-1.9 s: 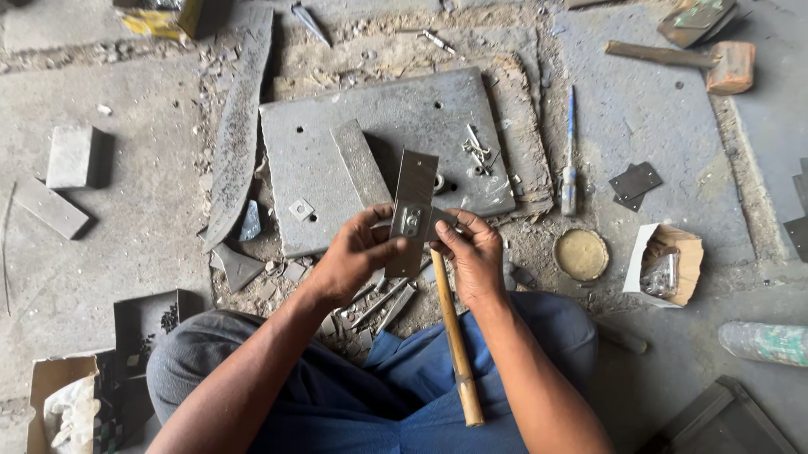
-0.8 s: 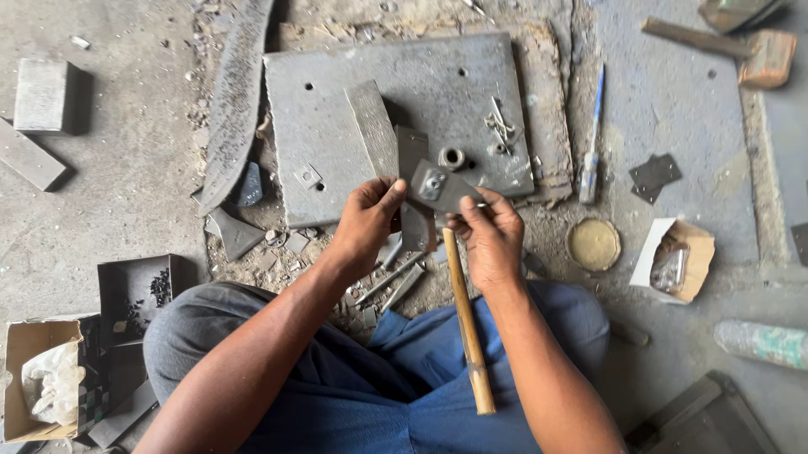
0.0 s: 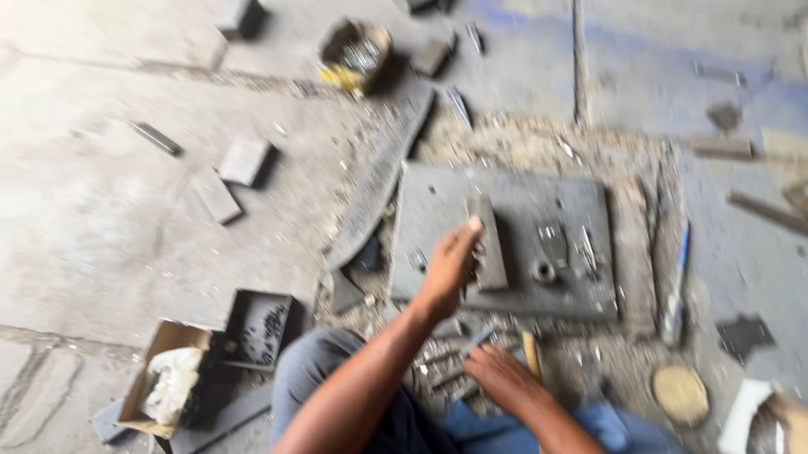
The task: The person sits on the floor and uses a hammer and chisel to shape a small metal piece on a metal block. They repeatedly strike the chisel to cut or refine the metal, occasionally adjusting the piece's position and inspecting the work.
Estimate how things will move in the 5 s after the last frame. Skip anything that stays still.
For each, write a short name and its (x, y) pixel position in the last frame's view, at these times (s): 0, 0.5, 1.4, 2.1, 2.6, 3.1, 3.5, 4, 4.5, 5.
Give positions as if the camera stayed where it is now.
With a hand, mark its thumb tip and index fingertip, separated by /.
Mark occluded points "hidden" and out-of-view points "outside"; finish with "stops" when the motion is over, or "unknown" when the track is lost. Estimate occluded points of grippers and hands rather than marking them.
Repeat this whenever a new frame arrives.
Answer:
long rectangular metal plate with holes: (477, 233) (488, 225) (566, 338) (573, 351) (552, 338) (577, 373) (537, 353) (506, 270) (489, 250) (476, 245)
tapered metal latch plate: (552, 241) (552, 241) (552, 241) (552, 241) (552, 241) (552, 241) (552, 241) (552, 241) (556, 242) (540, 253)
left hand: (476, 228)/(483, 236) (480, 230)/(493, 257) (559, 344)/(568, 325) (551, 361)/(569, 355) (555, 339)/(559, 325) (557, 375)/(582, 364) (559, 340)/(539, 348) (492, 250)/(517, 277) (467, 229)/(498, 245) (454, 224)/(485, 240)
right hand: (482, 376)/(472, 373) (527, 333)/(526, 323) (536, 357)/(533, 364) (533, 380)/(530, 390) (534, 361)/(537, 364) (539, 391)/(539, 405) (545, 372)/(553, 377) (576, 322)/(594, 334) (547, 245)/(558, 235) (529, 261)/(546, 237)

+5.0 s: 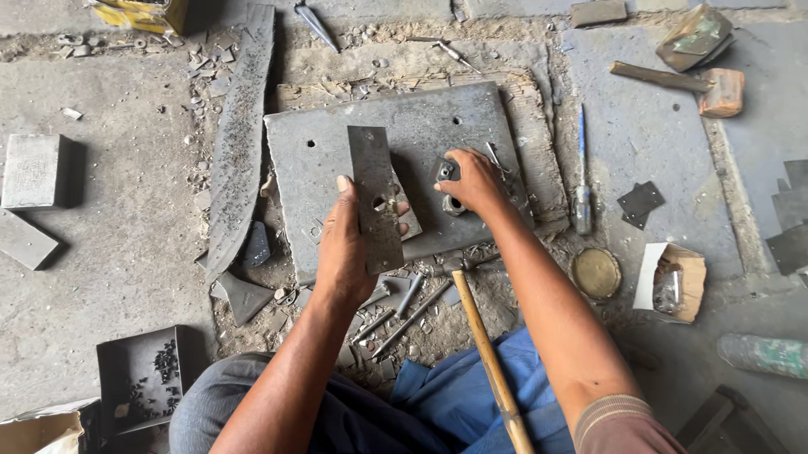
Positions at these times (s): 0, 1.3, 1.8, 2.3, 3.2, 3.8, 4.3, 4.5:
long rectangular metal plate with holes: (375, 198) (414, 217) (420, 223) (424, 225) (414, 216) stops
tapered metal latch plate: (448, 173) (415, 225) (422, 229) (423, 235) (423, 236) (417, 232) (399, 230) (405, 227)
left hand: (340, 183)/(383, 188) (386, 191)/(417, 219) (392, 196)/(422, 227) (401, 202)/(425, 229) (416, 207)/(428, 227) (394, 199)/(418, 228) (381, 204)/(409, 224) (384, 194)/(414, 219)
right hand: (439, 185)/(449, 154) (417, 244)/(415, 220) (420, 253)/(425, 218) (422, 257)/(429, 220) (424, 253)/(427, 221) (422, 253)/(424, 218) (413, 254)/(426, 214) (417, 252)/(433, 210)

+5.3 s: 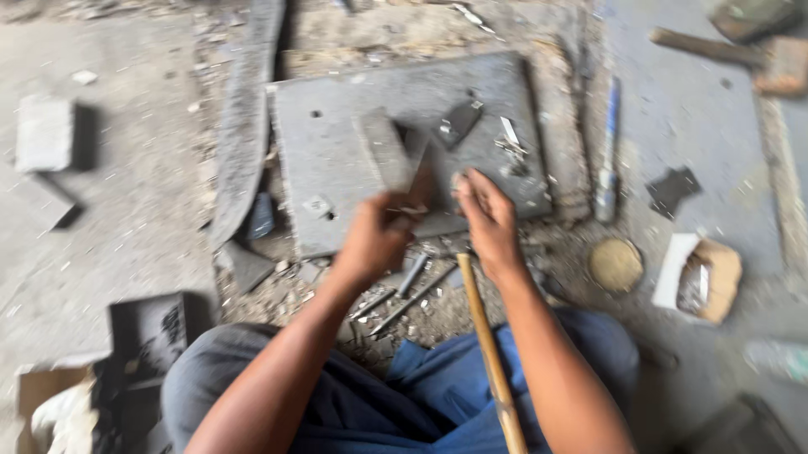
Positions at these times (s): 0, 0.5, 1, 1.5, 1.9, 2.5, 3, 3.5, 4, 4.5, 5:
long rectangular metal plate with holes: (418, 189) (445, 208) (388, 163) (213, 125) (225, 125) (225, 133) (290, 136) (307, 132) (354, 148) (366, 154) (376, 142)
small square washer with hole: (318, 206) (318, 206) (318, 206) (314, 211) (428, 132) (471, 135) stops
long steel block: (388, 154) (388, 154) (388, 154) (388, 154) (388, 154) (385, 163) (323, 108) (328, 98) stops
bunch of keys: (511, 140) (511, 140) (511, 140) (511, 140) (511, 140) (511, 140) (511, 140) (511, 140) (513, 135) (549, 128) (697, 170)
left hand: (406, 224)/(415, 211) (420, 241)/(435, 199) (389, 189)/(363, 153) (224, 112)/(218, 102) (243, 114)/(225, 98) (239, 120)/(230, 104) (309, 136)/(277, 115) (328, 128)/(315, 116) (381, 150)/(354, 131) (396, 157)/(359, 133) (402, 154)/(388, 149)
right hand: (466, 188)/(465, 172) (460, 196)/(454, 187) (446, 179)/(428, 194) (309, 211)/(325, 198) (426, 138)/(431, 127) (385, 223)/(415, 172) (315, 153)/(320, 151) (477, 174)/(493, 142) (509, 148)/(524, 136) (577, 113)/(574, 110) (735, 151)/(730, 155)

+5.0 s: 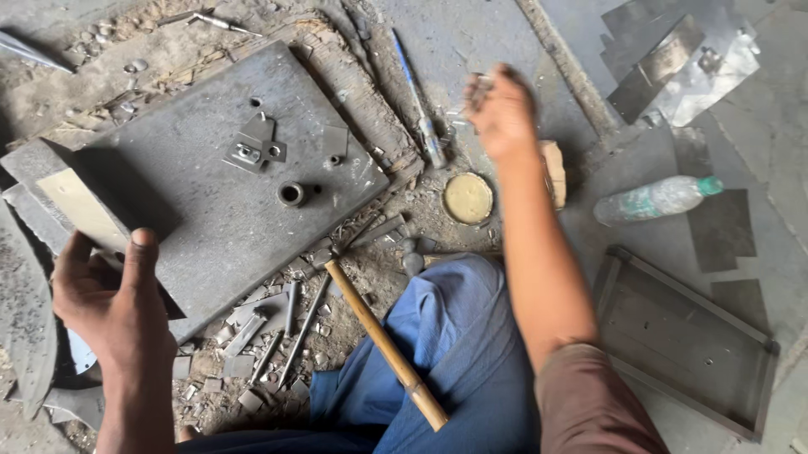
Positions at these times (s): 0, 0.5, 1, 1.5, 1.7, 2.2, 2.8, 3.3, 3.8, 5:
long rectangular metal plate with holes: (107, 240) (119, 237) (129, 254) (105, 260) (106, 256) (105, 246) (204, 229) (490, 97) (490, 103) (489, 85)
long steel block: (53, 183) (53, 183) (53, 183) (53, 183) (53, 183) (53, 183) (53, 183) (88, 195) hidden hidden
bunch of keys: (476, 98) (536, 173) hidden hidden hidden hidden hidden hidden hidden hidden
thick metal ring socket: (292, 194) (292, 194) (292, 194) (292, 194) (292, 194) (287, 114) (300, 104) stops
small metal bushing: (333, 161) (333, 161) (331, 166) (358, 163) hidden hidden hidden (363, 159) stops
pair of small dark plates: (481, 111) (481, 111) (481, 111) (481, 111) (481, 111) (481, 111) (481, 111) (481, 111) (481, 111) (496, 101)
left hand: (149, 236)/(134, 236) (157, 230)/(135, 229) (182, 249)/(121, 240) (192, 252)/(118, 234) (196, 250)/(127, 228) (198, 245)/(116, 225) (234, 261)/(191, 228) (150, 216)/(61, 216) (113, 257)/(76, 262) (208, 290)/(154, 251)
right hand: (495, 69)/(495, 73) (554, 139)/(553, 138) (329, 169)/(333, 144) (349, 180)/(349, 165) (297, 198)/(299, 157) (289, 119)/(279, 91) (237, 226)/(237, 226) (490, 100)/(492, 100) (471, 105)/(505, 101) (477, 104)/(495, 93)

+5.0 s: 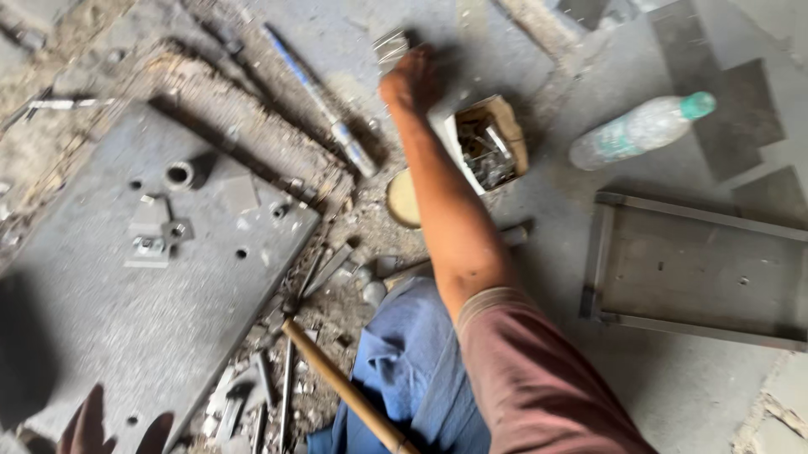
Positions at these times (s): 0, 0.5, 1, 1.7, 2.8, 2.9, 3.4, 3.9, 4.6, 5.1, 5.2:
long rectangular metal plate with holes: (401, 61) outside outside hidden hidden hidden hidden hidden hidden hidden hidden
small plain square metal sheet: (240, 193) (240, 193) (240, 193) (266, 174) (109, 392) stops
pair of small dark plates: (423, 69) outside hidden hidden hidden hidden hidden hidden hidden hidden hidden
short flat steel chisel: (227, 422) (227, 422) (227, 422) (227, 422) (227, 422) (227, 422) (228, 403) (230, 383) (40, 362) (92, 349) (98, 348)
large ball-peen hammer: (423, 269) (423, 269) (423, 269) (423, 269) (423, 269) (423, 269) (423, 269) (419, 247) (88, 286) (130, 345) (94, 387)
left hand: (168, 401)/(98, 380) (163, 391)/(93, 378) (177, 390)/(110, 366) (163, 385)/(89, 361) (157, 369)/(73, 373) (159, 371)/(83, 372) (241, 389)/(229, 393) (233, 376)/(221, 383) (88, 342)/(65, 322) (132, 333)/(137, 328) (135, 333)/(138, 325)
right hand: (404, 80)/(422, 57) outside (419, 57)/(419, 59) (260, 169)/(265, 138) (243, 296)/(215, 284) (274, 286)/(256, 266) (401, 235)/(397, 229) (421, 258)/(415, 242) (198, 253)/(203, 207) (153, 288)/(173, 268) (153, 324)/(160, 291)

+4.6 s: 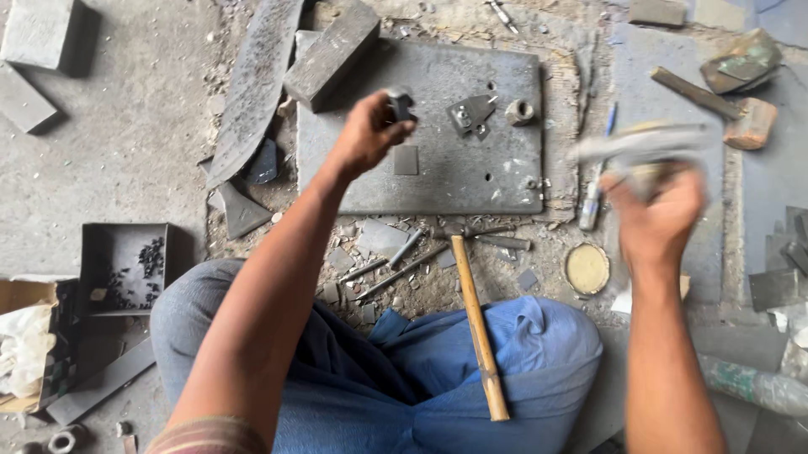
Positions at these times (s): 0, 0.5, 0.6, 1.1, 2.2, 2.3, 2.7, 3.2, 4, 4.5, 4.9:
short flat steel chisel: (399, 107) (417, 133) (419, 136) (426, 141) (435, 148) (440, 149) (423, 132) (428, 146) (425, 146) (385, 94) (397, 115)
large ball-peen hammer: (644, 149) (577, 178) (559, 175) (648, 193) (677, 243) (574, 216) (525, 204) (678, 228) (682, 220) (496, 242) (505, 247)
left hand: (412, 126)/(410, 103) (426, 149)/(421, 148) (427, 150)/(422, 147) (430, 156)/(425, 149) (435, 159)/(433, 149) (437, 162)/(436, 151) (432, 146)/(426, 149) (432, 160)/(429, 150) (428, 161)/(426, 154) (408, 104)/(403, 103) (413, 127)/(403, 121)
right hand: (608, 177)/(635, 165) (536, 158)/(542, 160) (531, 172)/(541, 163) (680, 163)/(667, 164) (707, 228)/(678, 221) (541, 205)/(557, 184) (520, 213)/(531, 178) (641, 210)/(654, 199) (662, 199)/(742, 161) (492, 227)/(489, 222) (503, 225)/(493, 226)

